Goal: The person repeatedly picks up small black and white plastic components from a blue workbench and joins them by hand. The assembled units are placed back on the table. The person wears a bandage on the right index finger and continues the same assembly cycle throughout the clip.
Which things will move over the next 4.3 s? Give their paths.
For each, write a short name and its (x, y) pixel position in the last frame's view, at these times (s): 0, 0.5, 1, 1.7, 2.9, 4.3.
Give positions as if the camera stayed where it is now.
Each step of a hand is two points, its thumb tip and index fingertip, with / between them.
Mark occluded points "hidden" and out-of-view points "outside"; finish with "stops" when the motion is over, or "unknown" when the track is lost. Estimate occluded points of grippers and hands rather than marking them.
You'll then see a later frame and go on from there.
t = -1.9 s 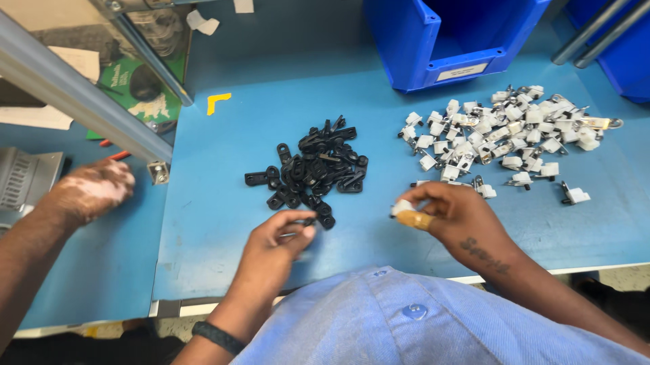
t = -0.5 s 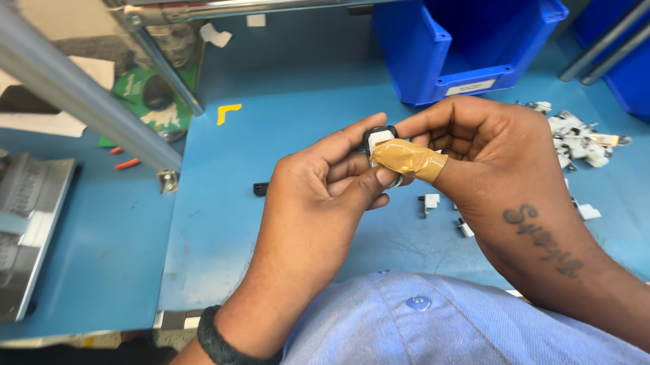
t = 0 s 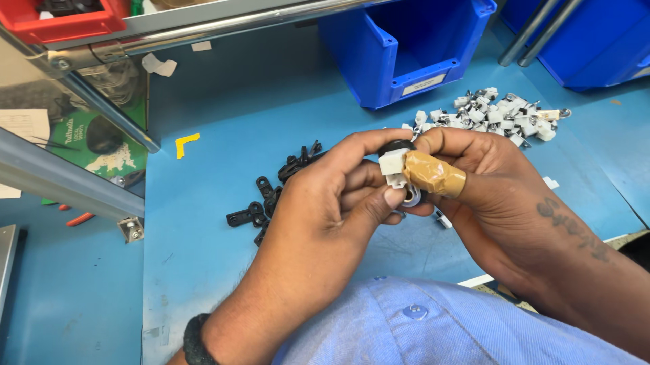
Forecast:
white plastic connector with metal bracket: (394, 166) (383, 162) (398, 165) (397, 160) (408, 213) (342, 241)
black oblong cover: (397, 154) (375, 159) (383, 163) (376, 170) (413, 189) (333, 249)
left hand: (398, 188)/(411, 132) (386, 185)/(385, 148) (408, 190)/(388, 137) (419, 181)/(390, 156) (396, 188)/(405, 183) (324, 243)/(332, 239)
right hand: (413, 166)/(411, 168) (413, 188)/(401, 169) (430, 183)/(407, 165) (441, 172)/(405, 163) (441, 180)/(432, 192) (355, 268)/(348, 238)

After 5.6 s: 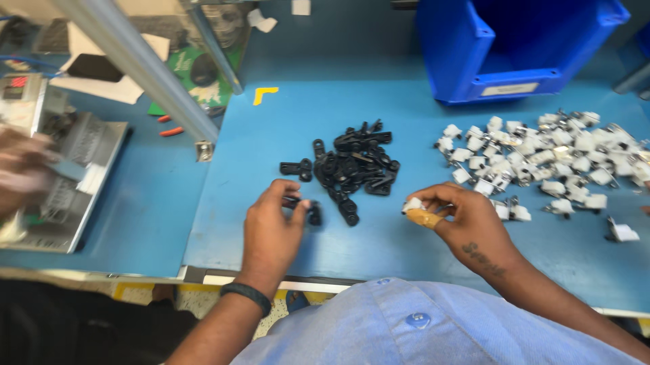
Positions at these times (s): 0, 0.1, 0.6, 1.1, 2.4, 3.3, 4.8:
white plastic connector with metal bracket: (412, 206) (383, 201) (283, 190) (271, 154) (356, 119) (535, 112) (263, 142)
black oblong cover: (292, 203) (299, 200) (271, 190) (231, 173) (344, 122) (506, 115) (260, 158)
black oblong cover: (315, 214) (323, 229) stops
left hand: (307, 203)/(297, 191) (315, 199)/(301, 188) (275, 195)/(276, 175) (243, 191)/(231, 149) (362, 140)/(361, 120) (567, 128)/(536, 102) (243, 155)/(263, 151)
right hand: (414, 218)/(410, 204) (386, 212)/(379, 196) (295, 200)/(281, 177) (297, 173)/(276, 155) (387, 135)/(367, 140) (580, 148)/(540, 111) (282, 153)/(267, 114)

